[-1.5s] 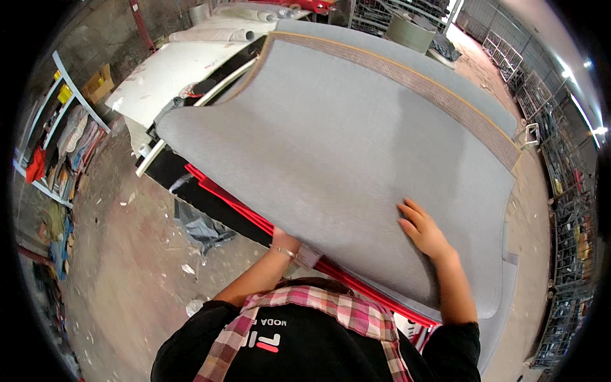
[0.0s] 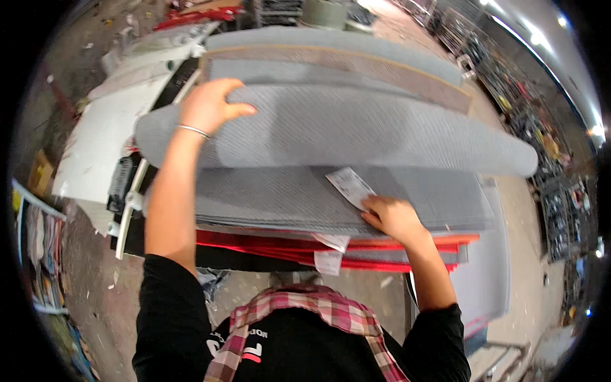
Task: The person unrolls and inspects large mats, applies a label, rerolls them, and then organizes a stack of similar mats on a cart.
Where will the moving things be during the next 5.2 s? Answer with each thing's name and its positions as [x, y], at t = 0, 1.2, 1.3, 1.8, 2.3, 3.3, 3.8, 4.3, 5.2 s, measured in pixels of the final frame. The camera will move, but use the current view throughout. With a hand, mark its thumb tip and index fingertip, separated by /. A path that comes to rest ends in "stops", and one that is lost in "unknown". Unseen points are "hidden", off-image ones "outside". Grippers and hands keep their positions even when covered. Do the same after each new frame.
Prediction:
large gray mat: [339, 129] [330, 174] [330, 174] [330, 174] [330, 174] [334, 134] [331, 113] [327, 84] [383, 148]
white shipping label: [351, 187] [287, 153] [296, 147] [294, 145] [284, 137] [293, 179] [241, 27] outside [307, 122]
left hand: [253, 113]/[237, 85] [290, 170]/[295, 169] [293, 175]/[298, 170] [288, 174]/[294, 170] [282, 165]/[283, 159] [248, 178]/[243, 178] unknown
right hand: [366, 214]/[370, 206] [306, 171]/[306, 166] [312, 169]/[312, 163] [310, 171]/[309, 164] [391, 228]/[384, 227] [515, 184]/[501, 179] unknown

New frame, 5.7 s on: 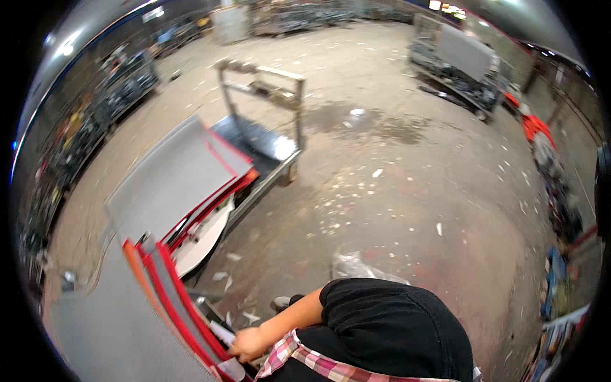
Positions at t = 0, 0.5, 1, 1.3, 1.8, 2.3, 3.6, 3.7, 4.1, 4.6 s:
white shipping label: outside [133, 363] [268, 244] [288, 248] [268, 217] [269, 196] [298, 231] [290, 234] [210, 228] [122, 190]
left hand: outside [153, 376]/[144, 378] [249, 252]/[250, 246] [274, 245]/[272, 247] [260, 216]/[258, 221] [262, 198]/[262, 203] [309, 238]/[310, 243] [300, 239]/[300, 245] [229, 222]/[229, 222] [148, 190]/[143, 199]
right hand: [245, 358]/[232, 350] [385, 273]/[386, 273] [394, 260]/[392, 261] [409, 231]/[408, 232] [388, 211]/[388, 215] [357, 155]/[358, 158] [306, 107]/[303, 110] [314, 118]/[313, 120] [291, 151]/[292, 153] [259, 175]/[260, 178]

